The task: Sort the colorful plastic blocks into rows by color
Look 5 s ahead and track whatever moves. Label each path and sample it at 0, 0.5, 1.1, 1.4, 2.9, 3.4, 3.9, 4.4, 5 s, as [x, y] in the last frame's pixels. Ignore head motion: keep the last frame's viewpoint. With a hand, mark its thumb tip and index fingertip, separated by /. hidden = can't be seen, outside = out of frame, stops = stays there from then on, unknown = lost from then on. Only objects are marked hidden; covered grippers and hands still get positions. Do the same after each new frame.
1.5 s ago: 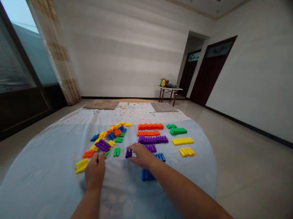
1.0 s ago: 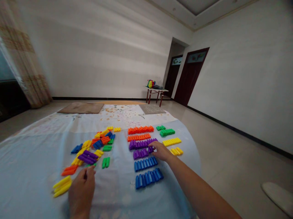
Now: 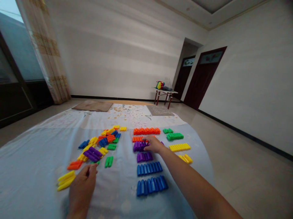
right hand: [145, 150]/[142, 141] [158, 154]/[155, 149] [177, 177]/[173, 173] [177, 178]/[172, 174] [172, 184]/[168, 181] [175, 183]/[170, 181] stops

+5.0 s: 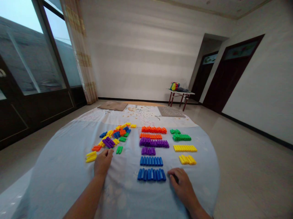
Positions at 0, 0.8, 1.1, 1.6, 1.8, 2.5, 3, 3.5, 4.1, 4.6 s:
purple plastic block: [110, 142] [110, 142] [110, 142] [110, 142] [110, 142] [110, 142] [110, 142] [112, 140] [136, 155] [143, 139]
purple plastic block: [107, 144] [107, 144] [107, 144] [107, 144] [107, 144] [107, 144] [107, 144] [109, 142] [133, 165] [127, 155]
left hand: [112, 150]/[113, 153] [112, 149]/[112, 154] [112, 149]/[113, 153] [111, 150]/[113, 152] [111, 150]/[113, 152] [111, 150]/[113, 152] [109, 145]/[111, 142] [111, 144]/[113, 139] [141, 160]/[140, 161] [130, 155]/[128, 153]
right hand: [172, 176]/[168, 175] [171, 176]/[168, 176] [171, 176]/[168, 176] [172, 176]/[168, 176] [171, 176]/[168, 175] [170, 176]/[168, 176] [169, 177]/[167, 177] [171, 175]/[168, 175] [140, 153]/[138, 147] [143, 139]/[143, 140]

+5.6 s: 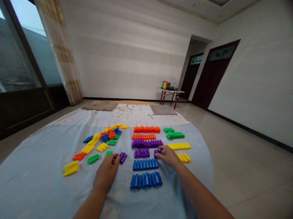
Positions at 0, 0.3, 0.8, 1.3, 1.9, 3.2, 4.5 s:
purple plastic block: [158, 153] [154, 151] [152, 152] [151, 152] [151, 152] [151, 152] hidden
purple plastic block: [122, 158] [122, 158] [122, 158] [121, 159] [158, 150] [158, 153] [141, 150]
left hand: [119, 157]/[119, 156] [119, 157]/[118, 156] [117, 157]/[119, 156] [112, 156]/[115, 156] stops
right hand: [157, 154]/[158, 148] [155, 153]/[155, 147] [152, 149]/[151, 145] [120, 164]/[119, 157] [162, 154]/[157, 147] [161, 156]/[156, 150] [141, 154]/[137, 149]

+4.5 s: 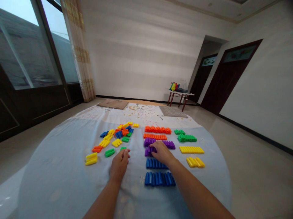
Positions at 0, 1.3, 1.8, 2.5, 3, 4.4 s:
left hand: [128, 150]/[130, 152] [128, 150]/[130, 151] [128, 150]/[130, 151] [128, 150]/[130, 151] [127, 151]/[130, 152] [140, 125]/[137, 121]
right hand: [154, 153]/[149, 147] [167, 153]/[161, 144] [163, 153]/[158, 145] [161, 153]/[158, 145] [171, 155]/[168, 153] [168, 155]/[166, 155]

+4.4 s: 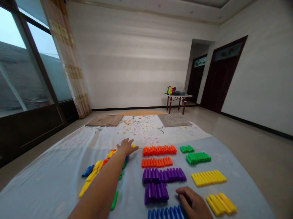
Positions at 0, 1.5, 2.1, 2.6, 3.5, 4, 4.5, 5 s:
pile of mixed colorful blocks: [109, 161] [102, 207] outside outside outside outside stops
left hand: [137, 148]/[133, 141] [118, 169]/[119, 161] [94, 173]/[95, 169] [90, 206]/[100, 190] [112, 210]/[108, 194] outside [75, 207]/[82, 206] [72, 214]/[79, 214]
right hand: [180, 195]/[176, 195] [180, 197]/[176, 194] [182, 197]/[176, 195] [181, 198]/[175, 194] [181, 199]/[175, 194] [181, 199]/[176, 195] [185, 194]/[179, 188] outside

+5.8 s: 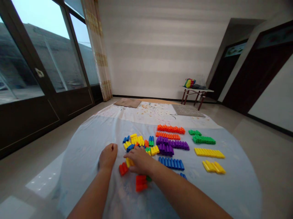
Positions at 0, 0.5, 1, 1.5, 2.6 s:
yellow plastic block: [130, 162] [138, 153] [163, 138] [168, 142] [166, 144]
yellow plastic block: [155, 150] [155, 150] [155, 150] [153, 150] [164, 154]
left hand: [115, 145]/[117, 150] [116, 145]/[117, 149] [145, 142]/[145, 141] [150, 153]/[152, 149] [163, 154]/[159, 150]
right hand: [128, 169]/[124, 159] [141, 157]/[141, 145] [167, 139]/[169, 132] [174, 142]/[175, 135] [169, 150]/[172, 141]

